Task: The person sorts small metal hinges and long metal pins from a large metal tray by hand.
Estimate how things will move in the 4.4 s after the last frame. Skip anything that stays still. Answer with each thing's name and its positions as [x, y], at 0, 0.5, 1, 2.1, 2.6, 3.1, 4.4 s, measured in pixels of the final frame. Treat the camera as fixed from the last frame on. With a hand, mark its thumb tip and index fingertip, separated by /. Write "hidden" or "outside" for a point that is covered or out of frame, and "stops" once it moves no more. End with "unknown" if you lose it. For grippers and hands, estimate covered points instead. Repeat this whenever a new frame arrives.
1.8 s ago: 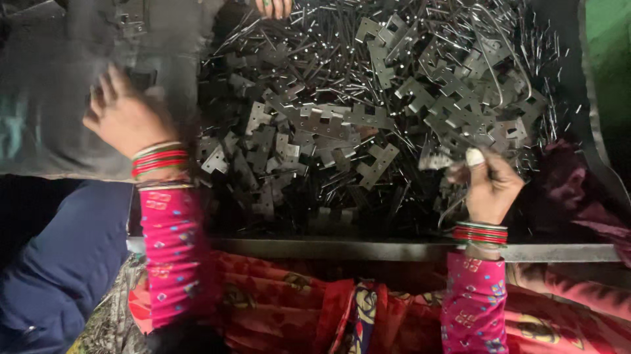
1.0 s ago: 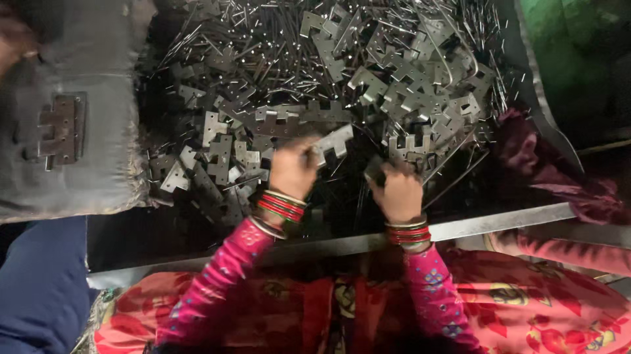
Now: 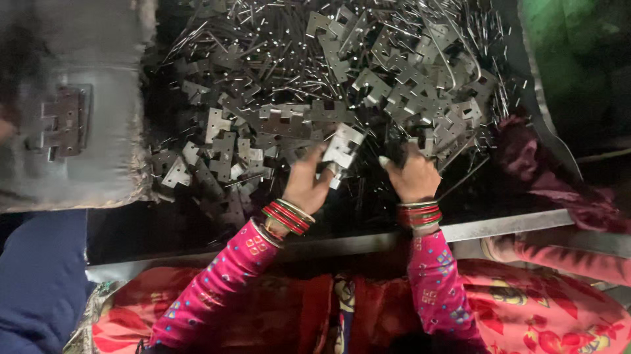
notched steel hinge leaf: [341, 152] [194, 80] [49, 125] [49, 125] [49, 125] hidden hidden
notched steel hinge leaf: [336, 165] [199, 75] [66, 119] [66, 119] [66, 119] hidden hidden
notched steel hinge leaf: hidden [422, 144] [503, 128] [441, 171] [357, 161] [252, 117] hidden
notched steel hinge leaf: hidden hidden hidden [287, 132] [346, 158] [248, 114] hidden
left hand: [331, 169]/[329, 148] [195, 130]/[185, 99] [169, 115]/[138, 104] [258, 106]/[278, 108] [345, 179]/[343, 155] [246, 139]/[244, 140] [310, 161]/[295, 136]
right hand: [384, 158]/[406, 150] [451, 151]/[449, 149] [498, 166]/[495, 156] [442, 154]/[435, 150] [368, 165]/[363, 160] [427, 131]/[434, 128] [355, 179]/[363, 170]

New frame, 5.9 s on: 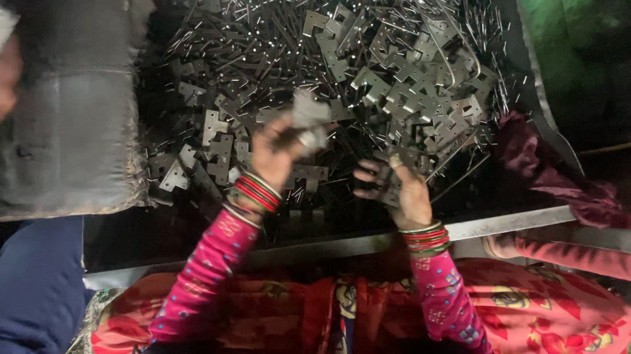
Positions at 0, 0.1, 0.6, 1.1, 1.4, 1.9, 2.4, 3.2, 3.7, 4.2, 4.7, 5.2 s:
notched steel hinge leaf: [311, 120] [344, 151] [63, 85] [42, 134] [42, 134] [42, 134] hidden hidden hidden hidden hidden hidden
notched steel hinge leaf: [394, 179] [366, 171] [71, 89] [58, 131] [58, 131] [58, 131] hidden hidden hidden hidden hidden hidden
notched steel hinge leaf: hidden hidden [303, 178] [303, 178] [304, 168] [305, 144] [325, 134] [166, 136] [35, 138] [35, 138] [35, 138] hidden
notched steel hinge leaf: hidden hidden hidden hidden hidden [355, 159] [407, 173] [196, 150] [50, 135] [50, 135] [50, 135] hidden
notched steel hinge leaf: hidden hidden hidden hidden hidden hidden hidden [305, 149] [303, 140] [292, 118] [337, 144] [292, 113]
notched steel hinge leaf: hidden hidden hidden hidden hidden hidden hidden hidden hidden [327, 181] [384, 182] [286, 119]
left hand: [314, 143]/[308, 116] [344, 172]/[338, 143] [80, 111]/[69, 106] [264, 147]/[257, 145] [319, 178]/[318, 168] [284, 134]/[283, 110] [316, 156]/[321, 124] [38, 125]/[25, 112] [325, 167]/[307, 139] [278, 124]/[284, 108] [346, 161]/[339, 138] [274, 141]/[275, 109]
right hand: [395, 156]/[372, 155] [380, 159]/[363, 153] [382, 132]/[397, 132] [430, 141]/[433, 134] [488, 169]/[481, 148] [356, 169]/[368, 159] [424, 149]/[417, 150] [379, 142]/[397, 131] [454, 163]/[451, 141] [342, 191]/[332, 175] [388, 175]/[389, 154] [389, 160]/[411, 150]

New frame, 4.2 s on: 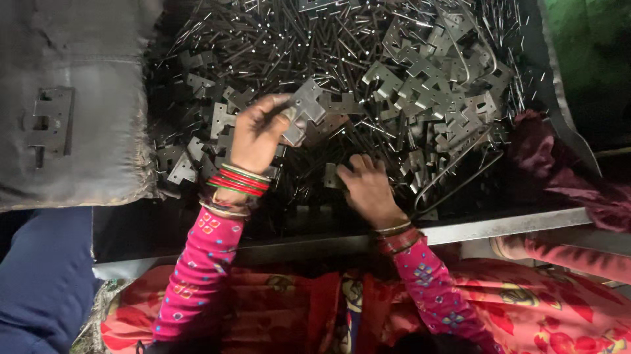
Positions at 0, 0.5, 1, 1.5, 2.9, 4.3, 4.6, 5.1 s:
notched steel hinge leaf: [304, 110] [349, 138] [304, 104] [39, 105] hidden hidden hidden hidden
notched steel hinge leaf: [336, 175] [395, 178] [300, 110] [46, 108] hidden hidden hidden hidden
notched steel hinge leaf: [291, 114] [291, 114] [291, 114] [291, 114] [254, 105] [57, 109] [64, 120] [64, 120]
notched steel hinge leaf: hidden hidden hidden hidden [337, 151] [337, 151] [337, 151] [326, 141]
left hand: [291, 115]/[297, 99] [358, 155]/[351, 131] [286, 132]/[289, 100] [69, 114]/[38, 113] [250, 90]/[259, 82] [67, 126]/[43, 131] [309, 136]/[309, 115] [343, 169]/[346, 160]
right hand: [351, 186]/[341, 169] [400, 171]/[402, 149] [399, 156]/[422, 147] [387, 168]/[415, 159] [415, 147]/[411, 143] [407, 155]/[428, 147] [409, 159]/[428, 148] [431, 147]/[451, 140]

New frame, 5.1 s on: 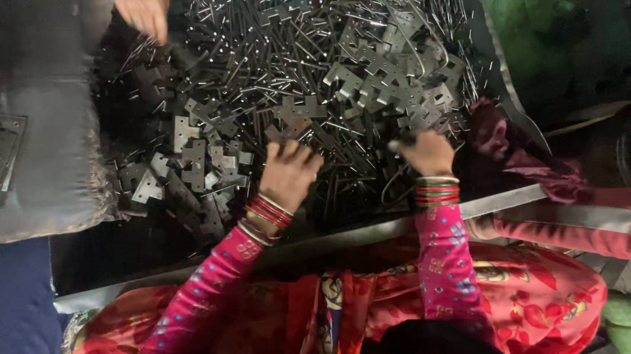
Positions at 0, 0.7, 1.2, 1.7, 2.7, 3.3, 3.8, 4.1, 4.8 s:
bent metal wire tongs: [399, 182] [399, 182] [399, 182] [399, 182] [399, 182] [396, 172] [433, 179] [403, 138] [499, 134]
notched steel hinge leaf: [290, 145] [274, 133] [317, 164] [274, 137] [262, 116] outside hidden hidden hidden
notched steel hinge leaf: hidden [397, 132] [413, 115] hidden hidden hidden hidden hidden hidden
left hand: [312, 171]/[314, 162] [261, 145]/[257, 124] [300, 172]/[299, 166] [269, 144]/[268, 130] [248, 152]/[237, 123] [159, 125]/[138, 134] [328, 179]/[341, 176] [327, 165]/[333, 149] [370, 149]/[389, 121]
right hand: [397, 141]/[415, 132] [418, 149]/[423, 129] [433, 143]/[433, 136] [365, 153]/[376, 154] [379, 167]/[388, 153] [406, 153]/[411, 141] [365, 182]/[366, 164] [407, 179]/[417, 167] [452, 174]/[461, 173]

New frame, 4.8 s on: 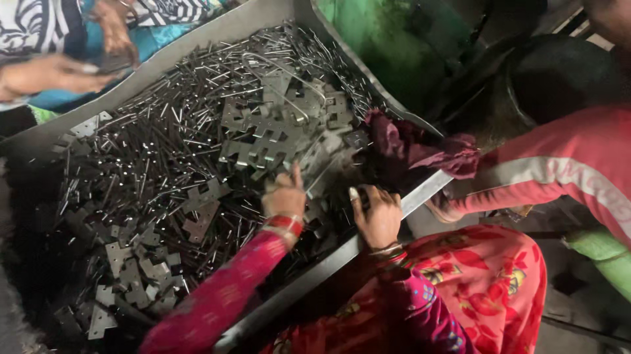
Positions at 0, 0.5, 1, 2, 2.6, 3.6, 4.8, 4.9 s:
bent metal wire tongs: [317, 177] [241, 229] [178, 192] outside outside hidden outside outside
left hand: [288, 194]/[292, 163] [192, 266]/[218, 223] [198, 229]/[179, 188] [69, 331]/[66, 329] [156, 332]/[140, 321] outside [112, 323]/[119, 322] [113, 320]/[120, 323]
right hand: [354, 194]/[363, 189] [344, 198]/[358, 189] [350, 200]/[362, 192] [114, 292]/[90, 273] [261, 261]/[217, 242] [96, 311]/[62, 302] [350, 161]/[329, 184] [339, 160]/[317, 189]

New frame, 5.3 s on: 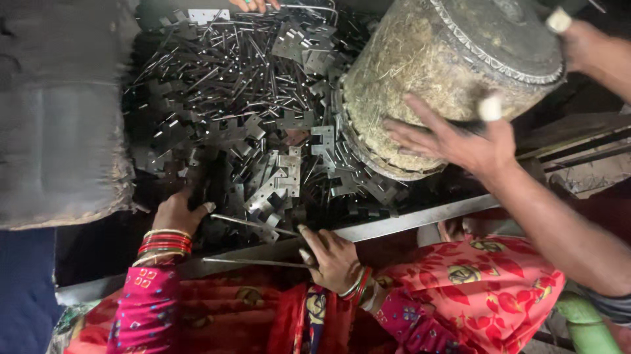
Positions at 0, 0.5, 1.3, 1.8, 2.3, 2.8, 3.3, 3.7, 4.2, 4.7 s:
bent metal wire tongs: [258, 243] [268, 244] [435, 202] [422, 160] stops
notched steel hinge leaf: hidden hidden [202, 181] [216, 176] [247, 146] [252, 164] [243, 182] [260, 162] [283, 175] [79, 130]
notched steel hinge leaf: hidden hidden hidden hidden [407, 141] [472, 141] hidden hidden hidden hidden
notched steel hinge leaf: hidden hidden hidden hidden hidden hidden [313, 214] [310, 212] [341, 193] [86, 134]
left hand: [212, 206]/[193, 197] [208, 197]/[197, 195] [201, 182]/[193, 177] [199, 169]/[192, 167] [233, 155]/[231, 140] [245, 165]/[245, 163] [217, 159]/[237, 156] [249, 168]/[249, 155] [282, 188]/[280, 172] [99, 163]/[69, 137]
right hand: [409, 177]/[380, 160] [309, 255]/[307, 225] [438, 235]/[453, 199] [382, 186]/[408, 173] [414, 150]/[410, 151] [467, 162]/[469, 143] [326, 216]/[314, 201] [313, 210]/[298, 199] [343, 183]/[338, 169] [337, 204]/[350, 181]

